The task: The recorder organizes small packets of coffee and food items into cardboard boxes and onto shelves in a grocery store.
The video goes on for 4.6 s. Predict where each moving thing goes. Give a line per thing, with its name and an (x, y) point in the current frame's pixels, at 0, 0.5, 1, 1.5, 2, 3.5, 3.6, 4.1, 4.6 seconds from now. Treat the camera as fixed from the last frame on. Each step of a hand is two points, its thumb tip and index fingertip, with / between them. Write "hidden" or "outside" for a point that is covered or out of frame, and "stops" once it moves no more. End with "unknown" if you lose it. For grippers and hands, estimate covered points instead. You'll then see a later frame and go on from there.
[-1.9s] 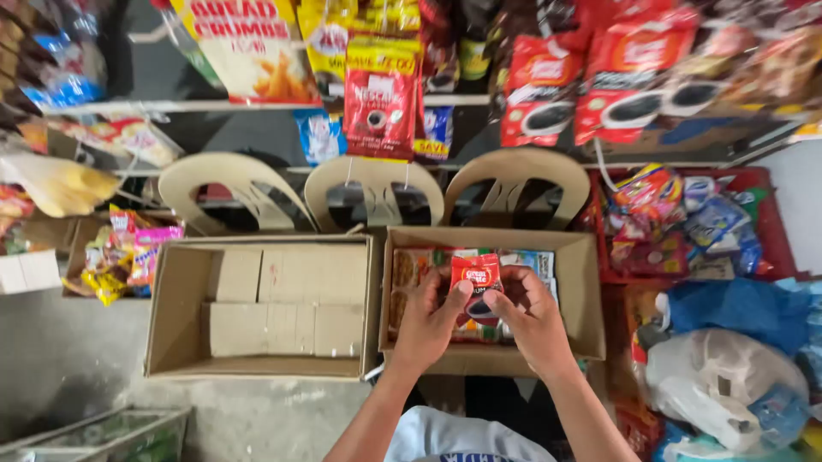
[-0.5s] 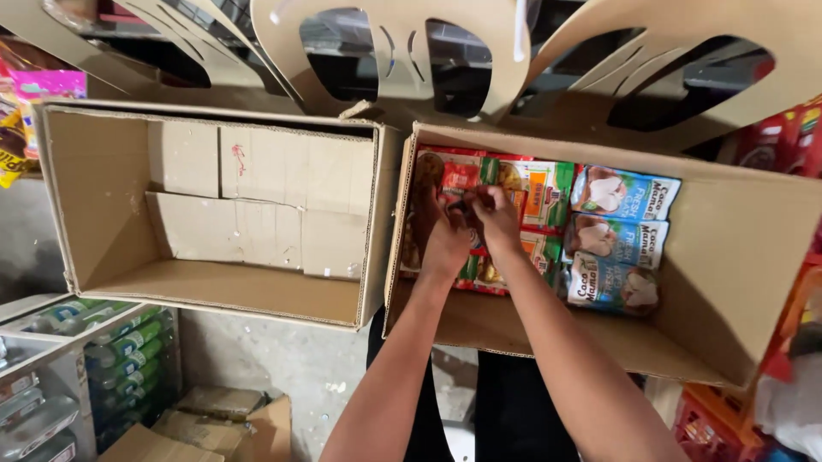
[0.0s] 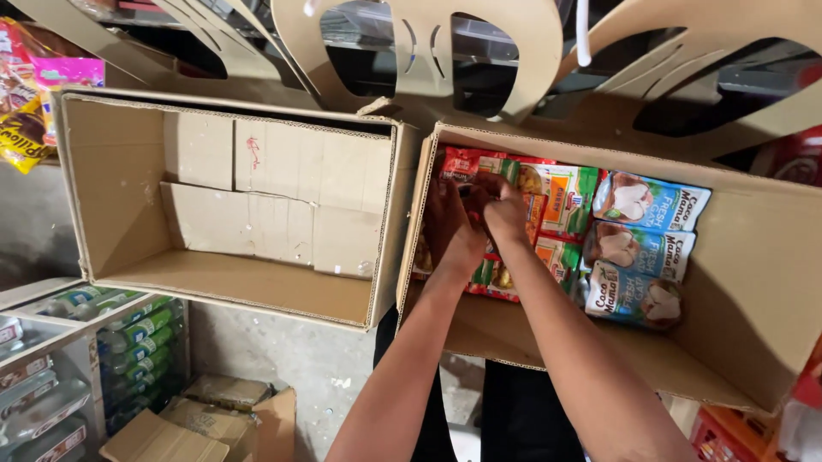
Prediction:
red Great Taste coffee sachet: (459, 171) (451, 166) (448, 164) (449, 161) (449, 189) stops
left hand: (475, 210)/(448, 179) (478, 209)/(445, 179) (476, 210)/(463, 186) (474, 202)/(461, 183) (502, 260)/(479, 207) unknown
right hand: (474, 188)/(478, 177) (470, 188)/(472, 174) (467, 188)/(468, 170) (466, 187)/(469, 168) (508, 232)/(505, 212) unknown

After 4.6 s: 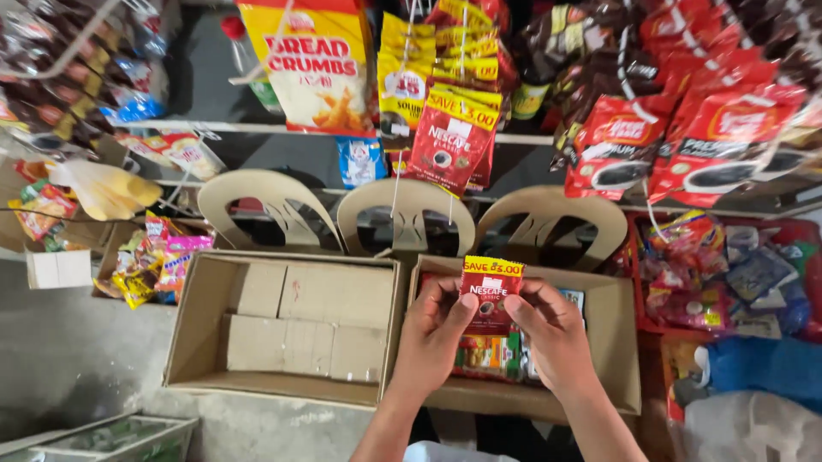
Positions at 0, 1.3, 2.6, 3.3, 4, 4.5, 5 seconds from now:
red Nescafe Classic sachet: (489, 295) (452, 311) (447, 295) stops
red Nescafe Classic sachet: (451, 139) (451, 139) (451, 139) (451, 139) (442, 148) (445, 196) (483, 309)
left hand: (471, 298)/(478, 286) (453, 325)/(440, 307) (456, 329)/(447, 309) (419, 278)/(422, 269) (418, 168)/(421, 150) (421, 195)/(428, 176) (461, 309)/(467, 295)
right hand: (514, 302)/(508, 286) (463, 317)/(468, 316) (463, 307)/(465, 302) (470, 277)/(470, 268) (469, 179)/(481, 162) (484, 198)/(495, 187) (509, 295)/(505, 281)

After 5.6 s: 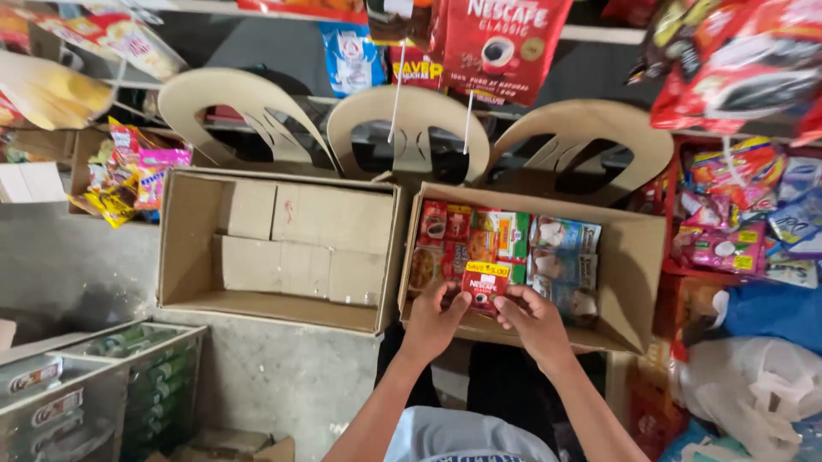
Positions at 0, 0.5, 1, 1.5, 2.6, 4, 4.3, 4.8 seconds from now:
red Nescafe Classic sachet: (484, 286) (466, 243) (463, 224) (456, 217) stops
red Nescafe Classic sachet: (502, 38) (502, 38) (502, 38) (502, 38) (502, 38) (502, 38) (502, 38) outside
left hand: (467, 294)/(462, 286) (457, 257)/(448, 243) (462, 236)/(450, 224) (460, 236)/(447, 223) (449, 236)/(430, 222) (433, 271)/(432, 257) (418, 192)/(418, 170) (429, 60)/(419, 2)
right hand: (499, 301)/(498, 298) (477, 250)/(482, 249) (475, 233)/(476, 228) (468, 229)/(470, 222) (463, 232)/(469, 225) (507, 238)/(508, 226) (527, 168)/(534, 142) (534, 70)/(539, 36)

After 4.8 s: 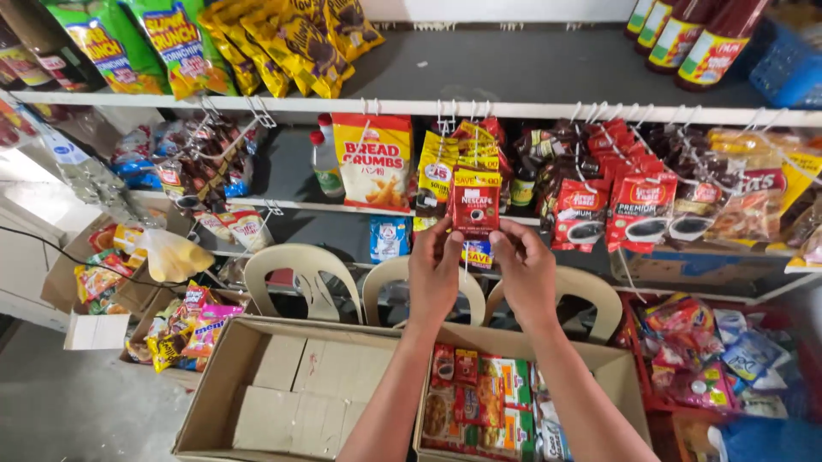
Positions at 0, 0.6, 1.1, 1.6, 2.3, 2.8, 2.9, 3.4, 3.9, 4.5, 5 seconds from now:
red Nescafe Classic sachet: (475, 201) (483, 216) (509, 276) (506, 343) (476, 391) (464, 377) (463, 375) stops
left hand: (454, 231)/(449, 215) (459, 251)/(461, 236) (484, 296)/(488, 283) (486, 352)/(491, 349) (467, 411)/(463, 406) (465, 399)/(452, 393) (465, 396)/(452, 391) (467, 398)/(452, 389) (463, 393)/(449, 385) (465, 400)/(456, 392) (460, 443)/(453, 425)
right hand: (495, 236)/(496, 226) (504, 253)/(506, 247) (532, 299)/(528, 282) (530, 362)/(522, 356) (484, 410)/(489, 412) (475, 395)/(477, 393) (476, 395)/(476, 391) (475, 391)/(475, 386) (474, 389)/(474, 382) (481, 400)/(483, 394) (481, 428)/(481, 419)

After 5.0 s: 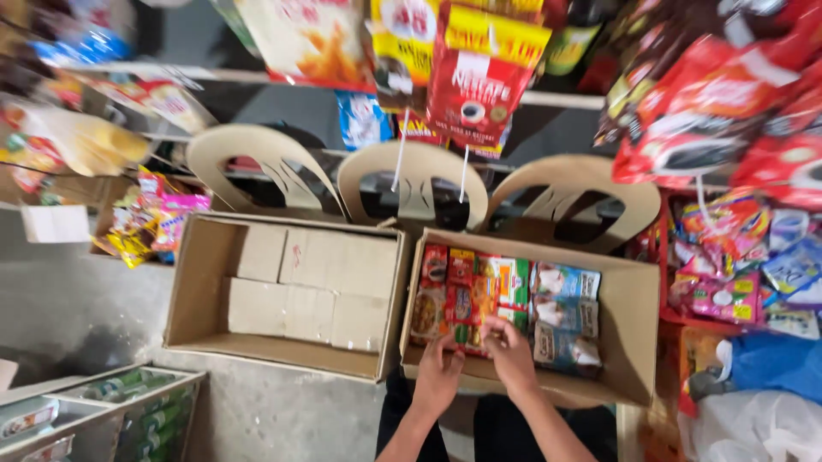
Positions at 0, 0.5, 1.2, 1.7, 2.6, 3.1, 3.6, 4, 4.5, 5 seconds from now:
red Nescafe Classic sachet: (483, 80) (483, 80) (490, 62) (499, 63) (521, 288) (483, 344) (473, 333) (465, 292) (464, 275) (464, 271)
left hand: (459, 355)/(452, 335) (445, 289)/(442, 265) (462, 163)/(421, 91) (458, 170)/(426, 101) (488, 343)/(495, 303) (468, 350)/(466, 335) (461, 343)/(457, 335) (461, 300)/(450, 291) (462, 286)/(451, 279) (463, 282)/(449, 275)
right hand: (484, 333)/(485, 322) (481, 278)/(481, 261) (514, 140)/(524, 101) (538, 139)/(539, 112) (544, 329)/(540, 297) (497, 367)/(498, 347) (489, 348)/(487, 343) (475, 301)/(479, 297) (471, 285)/(475, 282) (473, 280)/(476, 277)

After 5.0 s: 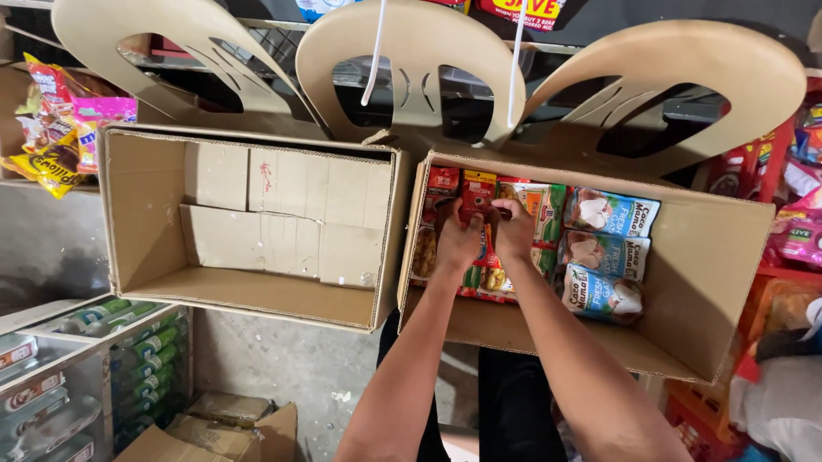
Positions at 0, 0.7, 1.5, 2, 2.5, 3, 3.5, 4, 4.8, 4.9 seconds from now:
red Nescafe Classic sachet: hidden hidden hidden hidden hidden hidden (473, 232) (466, 241) (446, 238) (463, 254)
red Nescafe Classic sachet: (478, 203) (478, 203) (478, 203) (478, 203) (479, 198) (479, 205) (487, 233) (494, 260) (472, 210) (472, 210)
red Nescafe Classic sachet: (478, 194) (481, 199) (497, 249) (511, 213) (522, 221) (523, 237) (508, 213) (508, 213) (506, 216) (501, 217)
left hand: (477, 214)/(457, 200) (464, 225)/(457, 217) (475, 235)/(461, 227) (473, 227)/(468, 227) (470, 209)/(474, 218) (473, 222)/(476, 224) (468, 240)/(475, 239) (457, 235)/(453, 232) (446, 253)/(443, 238) (450, 257)/(457, 246)
right hand: (490, 207)/(494, 202) (492, 219)/(493, 211) (508, 245)/(517, 233) (520, 232)/(510, 233) (532, 243)/(525, 245) (540, 246)/(547, 241) (537, 233)/(530, 238) (505, 247)/(501, 237) (481, 236)/(479, 231) (496, 231)/(510, 236)

